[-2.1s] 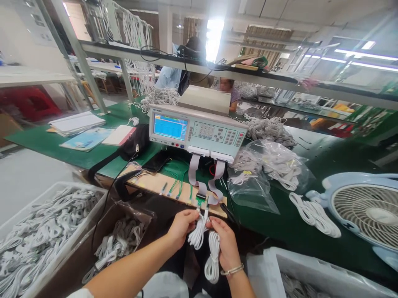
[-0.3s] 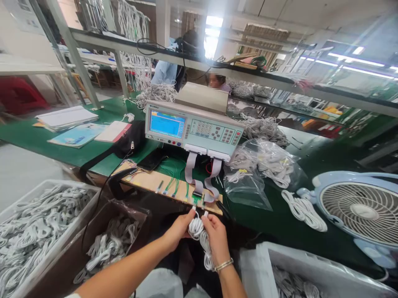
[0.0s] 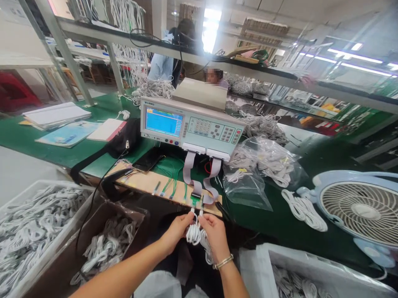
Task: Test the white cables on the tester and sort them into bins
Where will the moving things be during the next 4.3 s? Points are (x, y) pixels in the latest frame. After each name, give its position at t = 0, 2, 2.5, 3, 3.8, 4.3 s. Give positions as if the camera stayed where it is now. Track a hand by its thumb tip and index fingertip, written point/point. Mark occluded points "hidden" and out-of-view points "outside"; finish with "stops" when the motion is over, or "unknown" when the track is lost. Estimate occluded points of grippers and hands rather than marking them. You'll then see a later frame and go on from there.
coiled white cable: (207, 248) (191, 235) (191, 233) (193, 244) (199, 238) (199, 234)
left hand: (193, 212)/(195, 225) (203, 248)/(205, 240) (199, 247)/(197, 234) (195, 236)/(196, 234) (199, 224)/(194, 225) (189, 215)/(189, 217)
right hand: (199, 216)/(198, 221) (195, 230)/(197, 223) unknown

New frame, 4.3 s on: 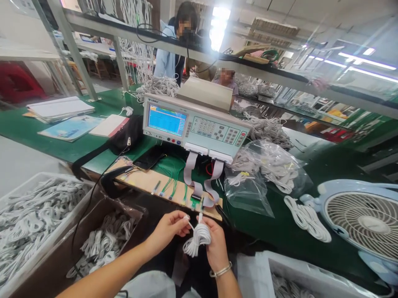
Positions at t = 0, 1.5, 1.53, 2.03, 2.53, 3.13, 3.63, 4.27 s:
coiled white cable: (198, 238) (195, 232) (195, 233) (185, 239) hidden hidden hidden hidden
coiled white cable: hidden hidden hidden hidden hidden outside (201, 255) (191, 261)
left hand: (188, 218)/(188, 220) (194, 204)/(198, 214) (194, 205)/(197, 214) (194, 246)/(194, 227) (167, 261)/(172, 251) (236, 293)/(237, 294) (210, 256)/(212, 244) (202, 234)/(202, 239)
right hand: (200, 220)/(197, 217) (198, 213)/(193, 216) (197, 214)/(193, 216) (187, 238)/(183, 248) outside outside (205, 248)/(206, 250) (205, 247)/(201, 241)

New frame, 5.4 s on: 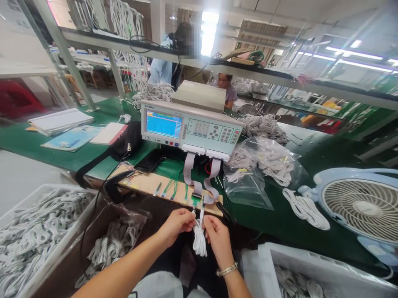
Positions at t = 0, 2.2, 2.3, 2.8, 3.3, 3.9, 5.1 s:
coiled white cable: hidden hidden hidden hidden (182, 256) (189, 241) (198, 235)
coiled white cable: hidden hidden hidden hidden (208, 268) (213, 272) (208, 247)
left hand: (194, 214)/(192, 219) (188, 267)/(197, 255) unknown

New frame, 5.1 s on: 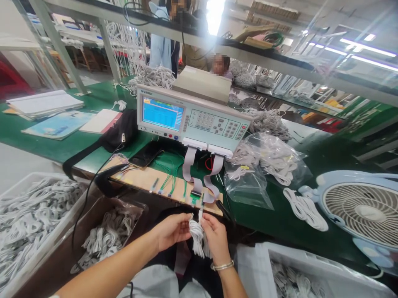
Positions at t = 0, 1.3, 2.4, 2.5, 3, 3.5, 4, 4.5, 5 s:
coiled white cable: (197, 236) (196, 229) (192, 225) (193, 226) (192, 225) (187, 256) hidden hidden hidden
coiled white cable: (207, 249) (207, 258) (202, 245) (203, 246) (199, 249) (198, 260) (214, 258) (189, 239) (198, 247)
left hand: (191, 215)/(193, 220) (193, 211)/(191, 217) (192, 206)/(196, 215) (192, 207)/(195, 215) (192, 207)/(197, 213) (195, 230)/(199, 222) (167, 237)/(161, 246) (198, 238)/(197, 227) (201, 237)/(199, 233)
right hand: (202, 218)/(199, 214) (206, 223)/(202, 224) (198, 215)/(199, 214) (199, 215)/(199, 214) (197, 216)/(198, 218) (194, 232)/(194, 236) (185, 236)/(180, 236) (203, 233)/(203, 225) (205, 235)/(200, 227)

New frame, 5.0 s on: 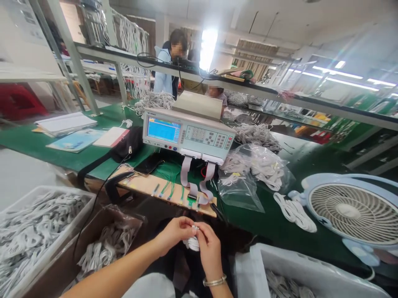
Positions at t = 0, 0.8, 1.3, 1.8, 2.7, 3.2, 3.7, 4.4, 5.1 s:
coiled white cable: (193, 241) (193, 230) (192, 229) (190, 226) (184, 238) hidden hidden hidden hidden
coiled white cable: hidden hidden hidden hidden hidden hidden hidden (203, 248) (190, 231)
coiled white cable: hidden hidden hidden hidden hidden hidden hidden (216, 256) (199, 257)
left hand: (196, 230)/(194, 229) (188, 214)/(186, 218) (190, 211)/(187, 219) (189, 209)/(190, 215) (190, 212)/(195, 217) unknown
right hand: (199, 229)/(195, 224) (196, 212)/(194, 213) (198, 219)/(196, 218) (198, 218)/(195, 218) (191, 218)/(186, 228) (282, 279)/(275, 277) outside (213, 246)/(216, 224) (197, 226)/(194, 228)

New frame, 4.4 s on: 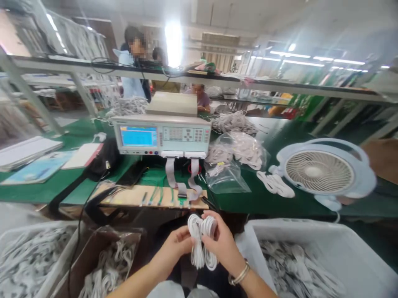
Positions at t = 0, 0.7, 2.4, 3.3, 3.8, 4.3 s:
coiled white cable: (196, 240) (184, 228) (188, 224) (185, 216) (176, 228) hidden
coiled white cable: (210, 243) (196, 249) (197, 226) hidden hidden (181, 226)
left hand: (197, 238)/(202, 231) (188, 234)/(182, 218) (182, 210)/(180, 216) (180, 200)/(186, 206) (185, 227)/(184, 212) (174, 227)/(179, 234)
right hand: (206, 235)/(206, 214) (190, 221)/(188, 224) (191, 210)/(189, 209) unknown

